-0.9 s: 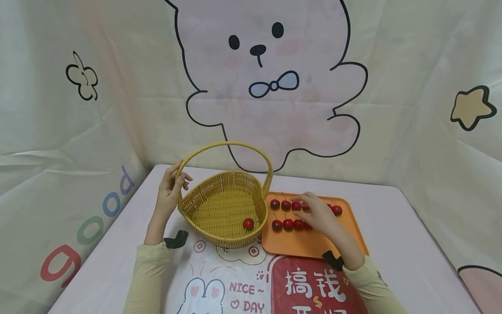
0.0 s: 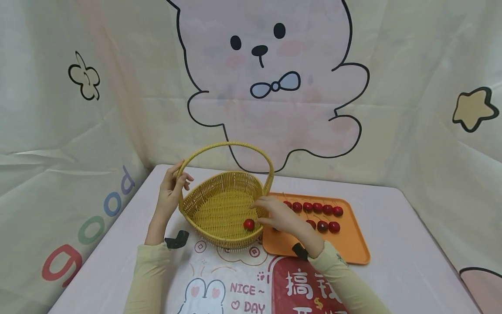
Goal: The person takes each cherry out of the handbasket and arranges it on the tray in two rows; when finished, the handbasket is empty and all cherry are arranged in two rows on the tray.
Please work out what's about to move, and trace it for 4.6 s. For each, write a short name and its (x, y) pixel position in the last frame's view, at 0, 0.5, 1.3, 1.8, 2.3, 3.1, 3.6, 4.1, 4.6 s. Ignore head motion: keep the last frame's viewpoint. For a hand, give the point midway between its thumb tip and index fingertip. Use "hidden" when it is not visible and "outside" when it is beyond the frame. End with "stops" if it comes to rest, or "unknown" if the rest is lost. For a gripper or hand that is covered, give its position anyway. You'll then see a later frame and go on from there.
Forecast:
red cherry: (249, 225) (249, 225) (246, 222) (243, 213) (246, 207) (256, 205) (269, 207) (289, 208) (308, 210)
right hand: (255, 216) (249, 219) (248, 226) (242, 216) (246, 209) (258, 206) (271, 209) (291, 211) (309, 213)

